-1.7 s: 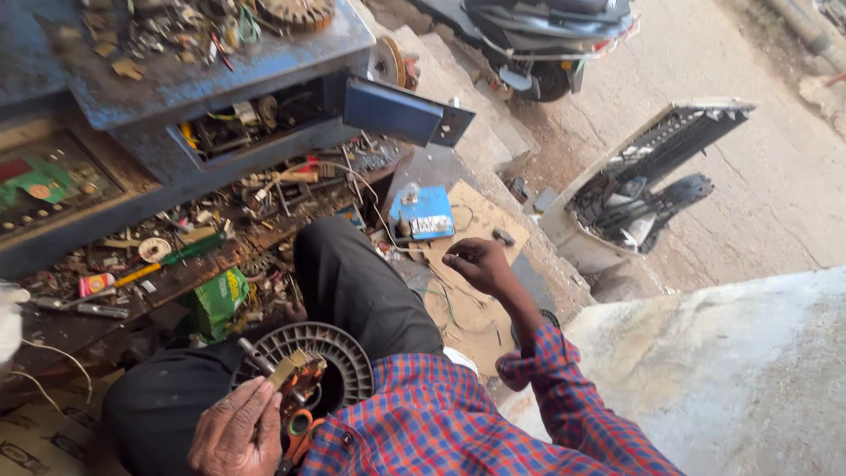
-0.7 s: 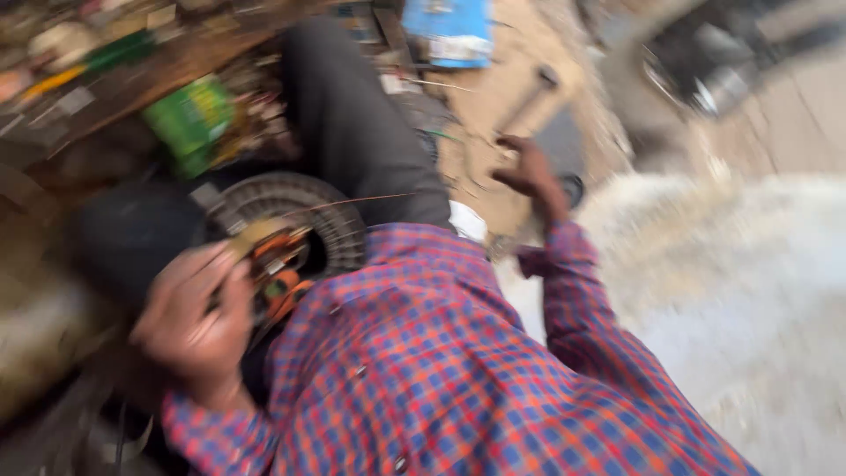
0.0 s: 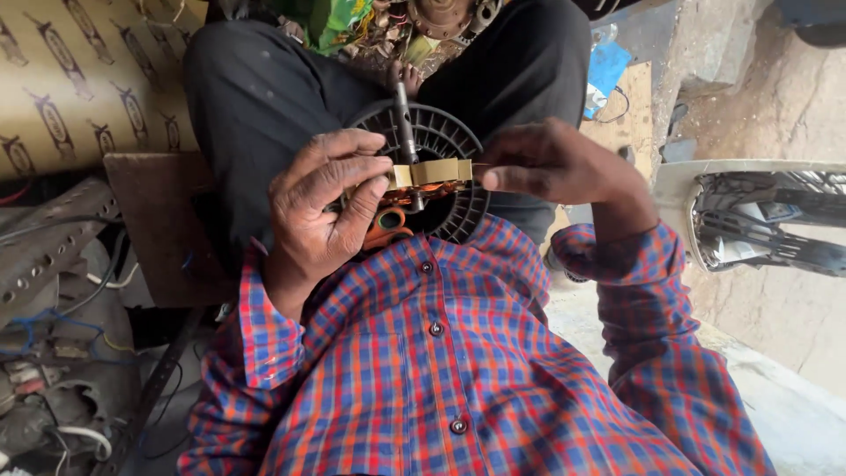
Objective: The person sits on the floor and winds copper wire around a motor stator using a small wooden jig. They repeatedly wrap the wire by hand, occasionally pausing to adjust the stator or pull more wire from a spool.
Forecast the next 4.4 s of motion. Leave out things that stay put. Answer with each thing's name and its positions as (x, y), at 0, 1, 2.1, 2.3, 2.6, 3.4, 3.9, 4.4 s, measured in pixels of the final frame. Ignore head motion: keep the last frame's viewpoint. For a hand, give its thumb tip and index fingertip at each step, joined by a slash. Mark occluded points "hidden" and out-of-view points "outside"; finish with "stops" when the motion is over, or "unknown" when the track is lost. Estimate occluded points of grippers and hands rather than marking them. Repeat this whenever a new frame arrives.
motor stator with steel shaft: (414, 178) (411, 177) (426, 170) (411, 177) (411, 172) (438, 172) (433, 176) (420, 182)
thin copper wire: (478, 164) (441, 116) hidden hidden hidden hidden hidden hidden
left hand: (385, 177)/(383, 163) (454, 119)/(435, 103) (408, 177)/(411, 165) (452, 118)/(440, 100) (431, 196)/(428, 177) (435, 146)/(428, 135) (433, 198)/(433, 193) (418, 142)/(417, 125)
right hand: (491, 186)/(486, 174) (451, 135)/(474, 136) (479, 105)/(482, 96) (454, 144)/(461, 144) (484, 142)/(487, 137) (468, 71)/(470, 65) (482, 128)/(486, 119) (469, 264)/(464, 256)

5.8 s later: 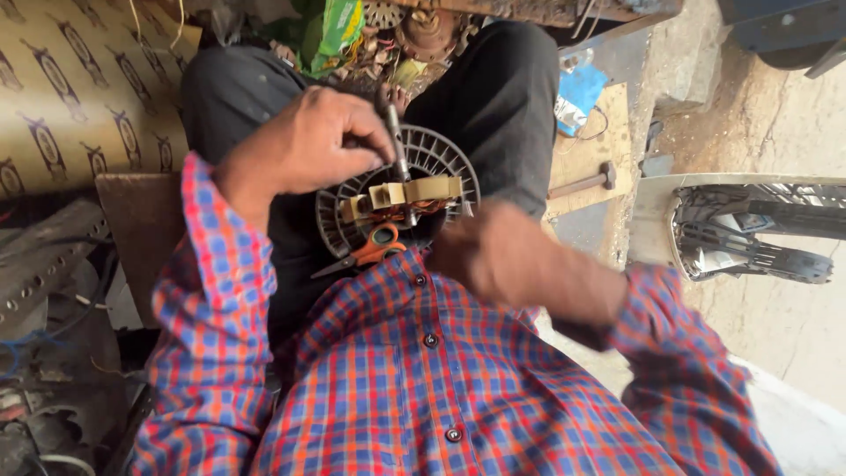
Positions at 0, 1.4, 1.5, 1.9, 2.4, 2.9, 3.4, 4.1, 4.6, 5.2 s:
motor stator with steel shaft: (406, 197) (410, 194) (402, 191) (392, 202) (422, 190) (422, 189) (416, 193) (406, 192) (416, 193) (408, 194)
left hand: (388, 155)/(398, 146) (408, 156)/(410, 143) (406, 213)/(418, 198) (429, 151)/(419, 128) (427, 161)/(410, 148) (417, 227)/(416, 217) (418, 218)/(421, 204) (416, 219)/(419, 210) (413, 172)/(414, 158) (425, 161)/(428, 147)
right hand: (450, 265)/(451, 259) (459, 248)/(451, 243) (465, 186)/(465, 178) (443, 177)/(452, 174) (460, 78)/(460, 76) (454, 143)/(453, 135) (469, 220)/(465, 204) (466, 153)/(465, 149) (464, 243)/(474, 241) (450, 266)/(461, 259)

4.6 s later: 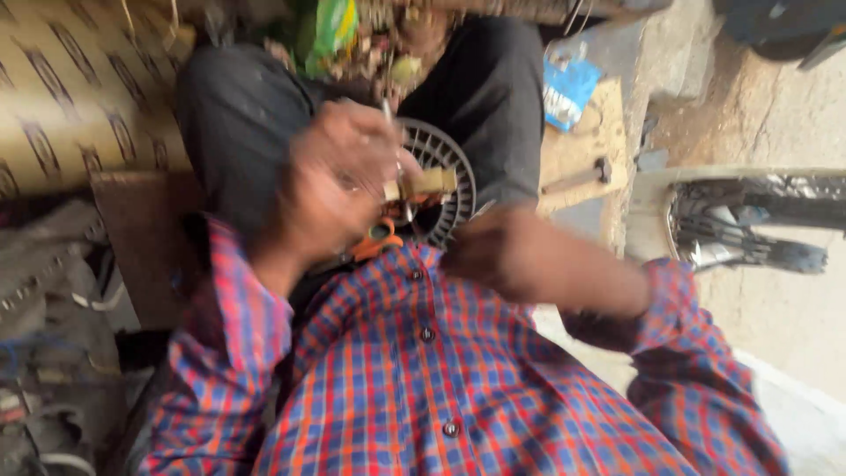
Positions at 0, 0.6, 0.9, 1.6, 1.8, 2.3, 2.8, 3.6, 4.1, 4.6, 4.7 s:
motor stator with steel shaft: (410, 188) (402, 189) (415, 180) (413, 185) (381, 195) (403, 185) (421, 180) (395, 188) (416, 183) stops
left hand: (406, 167)/(407, 154) (417, 156)/(421, 142) (408, 207)/(401, 197) (399, 170)/(389, 157) (409, 146)/(408, 132) (410, 129)/(398, 123) (390, 181)/(392, 175) (426, 149)/(409, 133) (406, 164)/(399, 156) (414, 208)/(429, 190) (405, 180)/(412, 170)
right hand: (458, 238)/(468, 235) (445, 260)/(455, 253) (444, 112)/(443, 107) (439, 105)/(443, 98) (424, 200)/(439, 198) (433, 99)/(438, 96) (440, 97)/(443, 93) (431, 151)/(447, 145) (435, 99)/(439, 96) (445, 134)/(446, 125) (437, 95)/(441, 89)

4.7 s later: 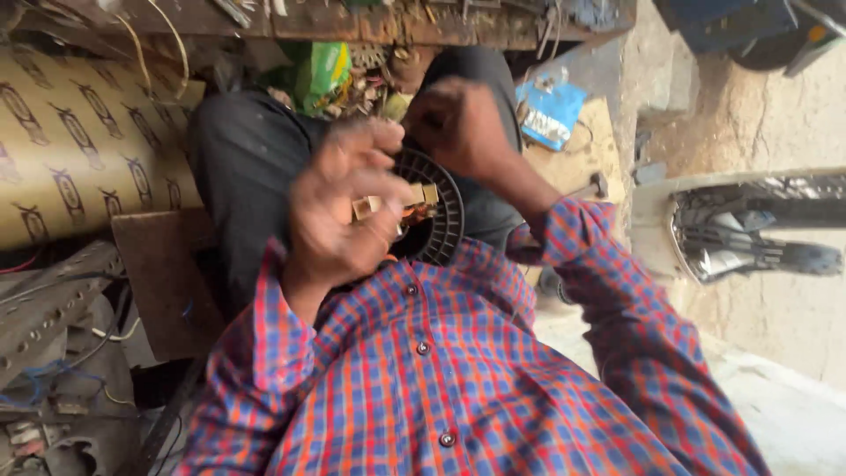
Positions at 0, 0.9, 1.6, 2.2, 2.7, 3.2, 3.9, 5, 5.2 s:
motor stator with steel shaft: (403, 201) (395, 206) (408, 206) (396, 203) (397, 205) (387, 205) (393, 204) (376, 215) (397, 206)
left hand: (389, 199)/(394, 190) (396, 234)/(399, 224) (404, 192)/(385, 181) (399, 231)/(396, 214) (386, 227)/(388, 213) (402, 184)/(407, 169) (409, 195)/(412, 184) (401, 169)/(397, 157) (395, 230)/(405, 203)
right hand: (420, 123)/(422, 119) (550, 182)/(554, 181) (445, 87)/(443, 85) (425, 158)/(430, 146) (452, 205)/(458, 194) (433, 263)/(430, 256) (449, 260)/(431, 253) (423, 215)/(416, 208) (446, 212)/(439, 201)

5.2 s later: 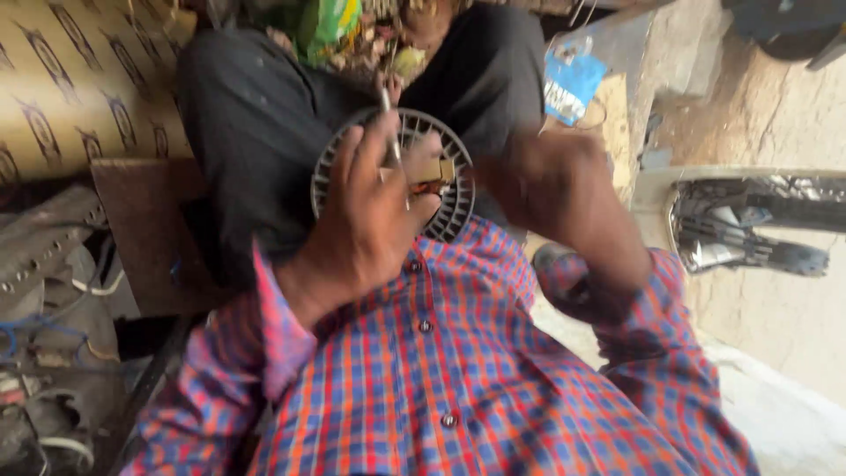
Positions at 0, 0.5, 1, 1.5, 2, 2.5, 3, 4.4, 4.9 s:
motor stator with steel shaft: (410, 176) (400, 178) (396, 178) (409, 173) (403, 177) (384, 181) (415, 173) (415, 174) (396, 178)
left hand: (406, 203)/(419, 174) (416, 150)/(423, 136) (429, 130)/(410, 111) (400, 202)/(398, 196) (402, 155)/(404, 144) (425, 138)/(412, 114) (409, 151)/(399, 140) (392, 148)/(385, 135) (414, 201)/(415, 187)
right hand: (459, 186)/(453, 174) (445, 240)/(434, 233) (438, 140)/(431, 116) (449, 122)/(449, 116) (445, 253)/(433, 244) (432, 168)/(444, 150) (446, 67)/(453, 62) (446, 64)/(448, 62) (464, 158)/(464, 156)

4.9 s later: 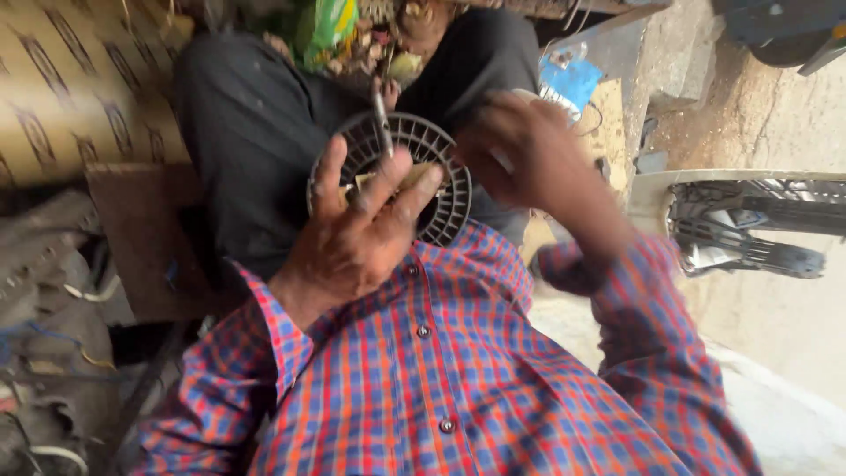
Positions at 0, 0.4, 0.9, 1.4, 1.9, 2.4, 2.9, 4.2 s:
motor stator with steel shaft: (393, 185) (380, 191) (413, 180) (394, 184) (393, 184) (395, 183) (405, 177) (395, 185)
left hand: (411, 208)/(412, 194) (405, 147)/(408, 136) (389, 180)/(389, 173) (404, 198)/(397, 157) (414, 147)/(420, 134) (431, 131)/(411, 111) (391, 174)/(390, 165) (384, 199)/(370, 145)
right hand: (460, 165)/(460, 163) (423, 207)/(430, 199) (446, 73)/(450, 69) (471, 172)/(471, 168) (439, 243)/(455, 247) (437, 112)/(451, 97) (436, 93)/(442, 87) (555, 17)/(548, 16)

